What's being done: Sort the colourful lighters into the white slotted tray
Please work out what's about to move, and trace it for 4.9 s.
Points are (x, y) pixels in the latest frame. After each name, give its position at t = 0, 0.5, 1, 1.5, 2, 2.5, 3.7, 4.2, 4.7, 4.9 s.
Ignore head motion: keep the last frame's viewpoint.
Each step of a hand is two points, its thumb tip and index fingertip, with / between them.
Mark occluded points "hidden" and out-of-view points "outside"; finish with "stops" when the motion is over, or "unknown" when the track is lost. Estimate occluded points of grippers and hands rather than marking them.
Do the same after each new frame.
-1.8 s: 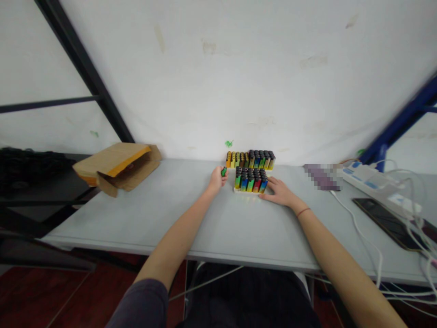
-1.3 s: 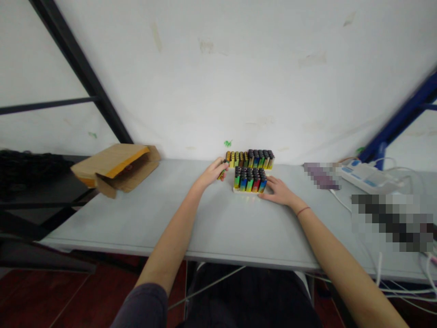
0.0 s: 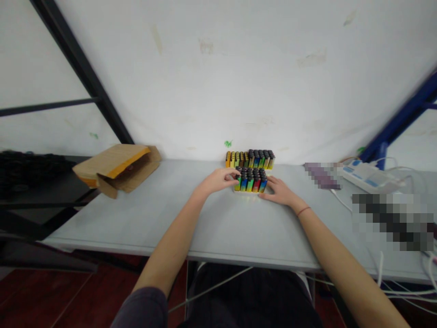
white slotted lighter tray: (250, 187) (250, 187) (250, 186) (292, 180) (290, 168) stops
left hand: (238, 183)/(239, 178) (237, 185)/(237, 180) (234, 175)/(233, 171) (234, 182)/(234, 183) (233, 184)/(234, 186) (233, 185)/(234, 187) (245, 188)/(246, 182) stops
right hand: (257, 195)/(258, 181) (256, 195)/(259, 180) (256, 196)/(258, 180) (294, 191)/(296, 185) (293, 177)/(297, 175) (290, 171)/(294, 169) (257, 186)/(255, 179) (292, 174)/(294, 170) (292, 169)/(296, 168) (293, 176)/(303, 170)

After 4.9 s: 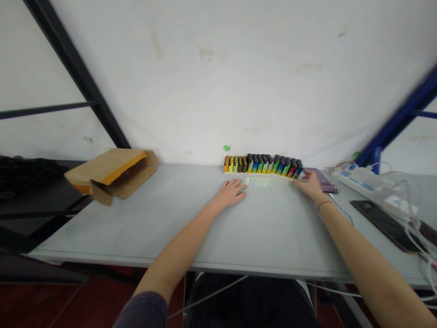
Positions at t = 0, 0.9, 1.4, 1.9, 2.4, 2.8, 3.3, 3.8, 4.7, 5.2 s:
white slotted lighter tray: (287, 171) (293, 185) (248, 195) stops
bunch of rainbow lighters: hidden hidden (234, 188) (233, 186) (233, 186) (234, 182) (233, 186) (215, 174) stops
left hand: (245, 194)/(246, 187) (246, 194)/(246, 187) (242, 203)/(242, 180) (237, 199)/(240, 181) (237, 197)/(239, 182) (240, 190)/(238, 174) (236, 194)/(239, 181) (220, 173)/(218, 174) (216, 165)/(206, 164) (219, 178)/(212, 168)
right hand: (292, 180)/(301, 174) (290, 195)/(297, 190) (254, 208)/(252, 193) stops

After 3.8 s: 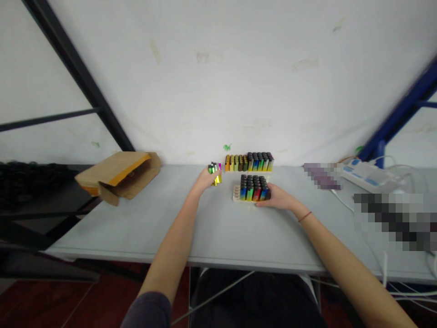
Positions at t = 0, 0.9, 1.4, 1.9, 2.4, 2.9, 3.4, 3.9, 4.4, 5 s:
bunch of rainbow lighters: hidden hidden hidden hidden hidden hidden (244, 187) (239, 183) stops
left hand: (221, 172)/(219, 173) (217, 164)/(208, 163) (221, 177)/(214, 167) (218, 174)/(214, 166) (211, 172)/(211, 169) (219, 173)/(219, 168) (244, 192)/(243, 172) (246, 191)/(245, 176) (244, 188)/(240, 176) (240, 184)/(239, 175)

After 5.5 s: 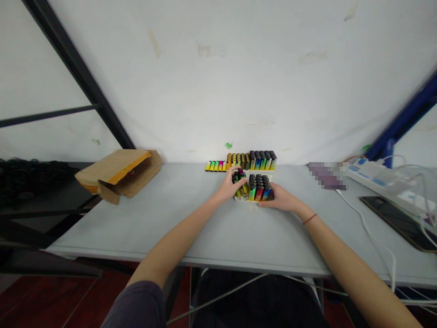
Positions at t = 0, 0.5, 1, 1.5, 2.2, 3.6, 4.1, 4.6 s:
bunch of rainbow lighters: (240, 181) (218, 181) (218, 184) (216, 181) (207, 183) (211, 177) stops
green and yellow lighter: hidden (215, 223) (215, 223) (205, 236) (222, 183) (222, 177) stops
left hand: (247, 179)/(242, 169) (221, 177)/(219, 169) (223, 179)/(223, 175) (230, 189)/(230, 180) (208, 194)/(208, 180) (213, 185)/(213, 176) (217, 184)/(210, 169) (256, 201)/(254, 177)
right hand: (257, 204)/(256, 188) (258, 204)/(257, 190) (260, 203)/(261, 183) (198, 276)/(195, 248) (224, 189)/(220, 187) (224, 181)/(222, 181) (240, 209)/(236, 207) (261, 206)/(260, 182)

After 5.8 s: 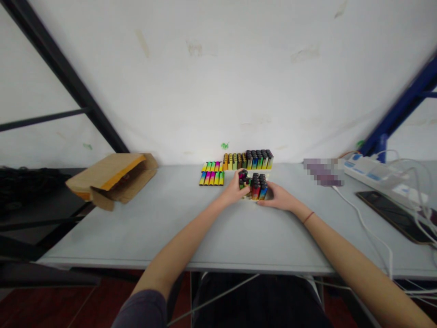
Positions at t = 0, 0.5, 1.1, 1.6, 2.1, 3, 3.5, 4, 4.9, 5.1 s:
white slotted lighter tray: (250, 193) (249, 192) (257, 189) stops
bunch of rainbow lighters: (244, 179) (237, 174) (219, 188) (215, 197) (211, 197) (211, 193) stops
bunch of red-pink rainbow lighters: hidden (256, 187) (264, 183) stops
left hand: (250, 188)/(247, 171) (240, 173)/(235, 161) (221, 189)/(217, 185) (221, 189)/(210, 185) (213, 194)/(211, 188) (213, 205)/(208, 180) (211, 200)/(205, 181) (210, 200)/(204, 181) (211, 201)/(209, 185) (211, 200)/(207, 181)
right hand: (256, 202)/(256, 183) (256, 202)/(255, 183) (264, 197)/(264, 180) (264, 189)/(265, 169) (212, 213)/(214, 194) (214, 204)/(221, 181) (211, 203)/(219, 182) (212, 204)/(219, 183) (216, 201)/(217, 194) (221, 206)/(220, 201)

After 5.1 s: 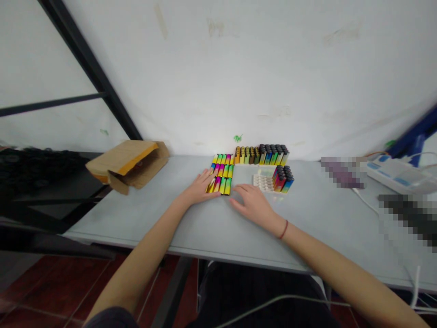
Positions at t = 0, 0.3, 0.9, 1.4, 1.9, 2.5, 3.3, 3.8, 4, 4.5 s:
bunch of red-pink rainbow lighters: (279, 179) (279, 179) (275, 175) (276, 176) (273, 172) (234, 150) (230, 152) stops
left hand: (221, 192)/(217, 172) (246, 189)/(242, 165) (283, 188)/(280, 170) (278, 185)/(278, 172) (277, 177)/(273, 170) (239, 148)/(238, 149) (233, 152)/(228, 152) unknown
right hand: (231, 198)/(231, 193) (295, 191)/(299, 180) (275, 194)/(275, 180) stops

